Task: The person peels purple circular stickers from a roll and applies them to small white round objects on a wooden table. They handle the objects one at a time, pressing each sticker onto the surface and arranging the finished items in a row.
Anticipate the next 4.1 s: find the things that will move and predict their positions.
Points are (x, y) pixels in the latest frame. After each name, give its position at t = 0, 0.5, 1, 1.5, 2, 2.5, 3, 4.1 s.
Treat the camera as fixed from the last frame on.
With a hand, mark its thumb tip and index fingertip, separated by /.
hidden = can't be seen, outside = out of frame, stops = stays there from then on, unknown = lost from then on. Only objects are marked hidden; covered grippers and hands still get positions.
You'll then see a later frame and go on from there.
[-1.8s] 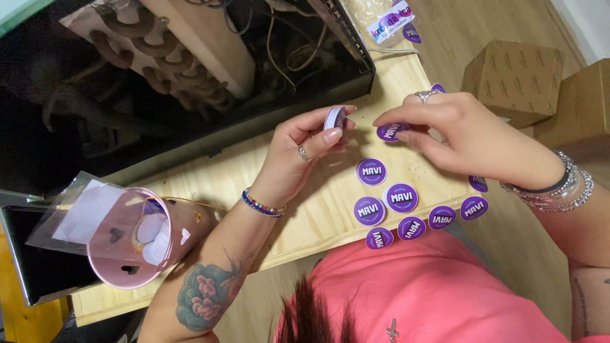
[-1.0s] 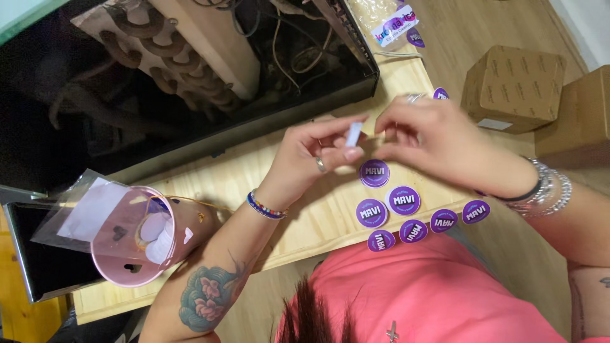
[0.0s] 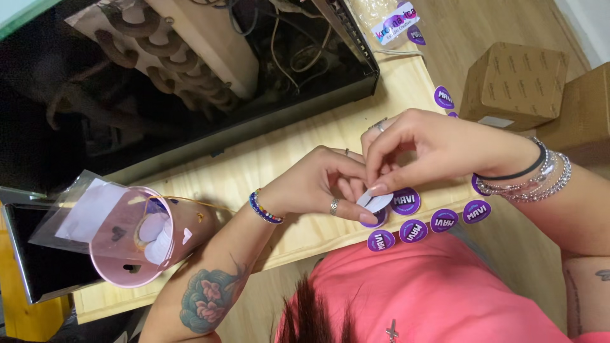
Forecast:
stack of purple round stickers: (367, 197) (366, 197) (365, 154) (357, 160) (357, 151) (347, 143) (358, 153) (337, 117)
purple round MAVI sticker: (379, 202) (380, 204) (373, 153) (369, 151) (365, 149) (361, 146) (374, 155) (375, 174)
left hand: (371, 224)/(379, 203) (376, 224)/(377, 203) (369, 182)/(376, 140) (367, 175)/(366, 134) (368, 173)/(366, 132) (361, 163)/(360, 118) (368, 175)/(374, 132) (337, 127)/(340, 91)
right hand: (374, 196)/(371, 194) (374, 204)/(378, 199) (380, 133)/(376, 127) (366, 169)/(348, 145) (369, 167)/(352, 140) (371, 165)/(359, 136) (384, 176)/(378, 147) (379, 163)/(372, 162)

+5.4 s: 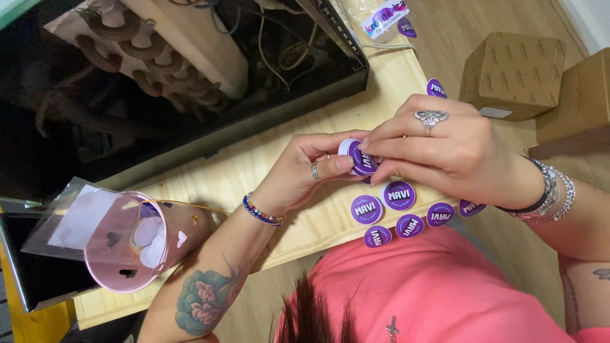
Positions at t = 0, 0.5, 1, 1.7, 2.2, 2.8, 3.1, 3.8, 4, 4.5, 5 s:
stack of purple round stickers: (353, 154) (342, 134) (331, 120) (327, 116) (331, 119) (363, 175) (348, 145) (315, 108) (318, 111) stops
purple round MAVI sticker: (364, 158) (400, 148) (370, 168) (363, 175) (367, 169) (367, 169) (367, 169) hidden hidden hidden hidden
purple round MAVI sticker: hidden hidden hidden hidden hidden (375, 175) (418, 171) (372, 168) (367, 167) stops
left hand: (349, 164)/(369, 138) (339, 141)/(354, 112) (327, 124)/(337, 97) (323, 123)/(332, 92) (328, 127)/(336, 95) (360, 193)/(378, 163) (348, 154)/(363, 126) (314, 114)/(320, 88) (318, 116)/(324, 90) (319, 116)/(324, 90) (323, 118)/(327, 90)
right hand: (372, 173)/(364, 147) (409, 166)/(405, 147) (367, 163)/(362, 148) (376, 181)/(367, 174) (377, 179)/(367, 163) (419, 196)/(393, 181) (429, 191)/(427, 173) (371, 161)/(360, 159) (362, 161)/(359, 159) (370, 178)/(349, 159) (378, 188)/(368, 169)

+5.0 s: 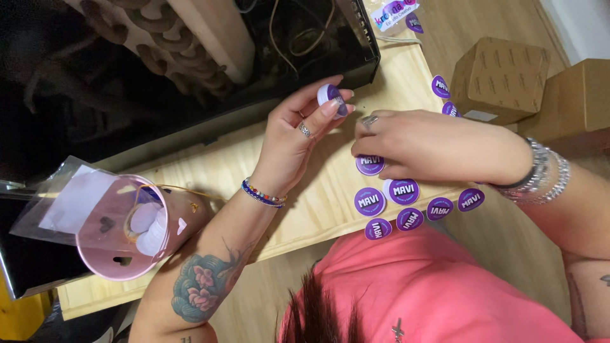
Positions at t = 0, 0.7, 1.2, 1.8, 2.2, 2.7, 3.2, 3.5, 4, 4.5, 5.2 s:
stack of purple round stickers: (332, 100) (365, 160) (367, 160) (366, 156) (356, 137) (359, 153) (367, 155) (371, 161) (370, 154) (337, 117) (333, 114)
purple round MAVI sticker: hidden hidden hidden (392, 158) (401, 155) (371, 148) hidden hidden hidden hidden hidden
purple round MAVI sticker: hidden hidden hidden hidden hidden hidden hidden hidden (379, 163) (392, 147) (371, 163)
left hand: (334, 107)/(337, 79) (361, 177)/(374, 141) (363, 180)/(376, 139) (366, 177)/(380, 142) (358, 154)/(369, 122) (363, 140)/(380, 145) (373, 162)/(392, 153) (375, 160)/(388, 165) (376, 152)/(392, 161) (336, 115)/(350, 113) (330, 112)/(344, 107)
right hand: (382, 180)/(373, 162) (364, 176)/(366, 135) (369, 179)/(372, 142) (375, 176)/(404, 146) (405, 150)/(407, 144) (365, 171)/(371, 143) (368, 167)/(367, 122) (366, 181)/(373, 148) (369, 174)/(382, 147) (396, 143)/(389, 132) (377, 169)/(365, 147)

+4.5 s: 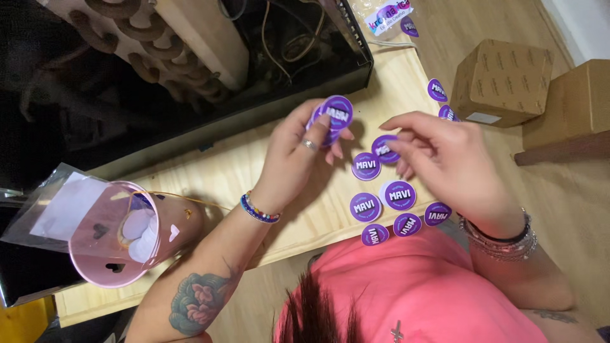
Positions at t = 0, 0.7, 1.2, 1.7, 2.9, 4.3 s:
stack of purple round stickers: (330, 118) (326, 116) (330, 117) (333, 120) (362, 143) (356, 147)
purple round MAVI sticker: (386, 149) (366, 165) (369, 164) (372, 167) (423, 152) (439, 148)
small pile of purple MAVI stickers: (366, 168) (366, 168) (367, 168) (368, 168) (423, 155) (428, 144)
left hand: (328, 117)/(342, 114) (322, 114)/(337, 109) (325, 114)/(341, 111) (330, 118)/(346, 117) (360, 139)/(372, 146) (364, 141)/(367, 156)
right hand: (390, 145)/(383, 133) (373, 171)/(361, 149) (367, 166)/(351, 155) (376, 178)/(372, 158) (435, 149)/(416, 139) (446, 140)/(442, 137)

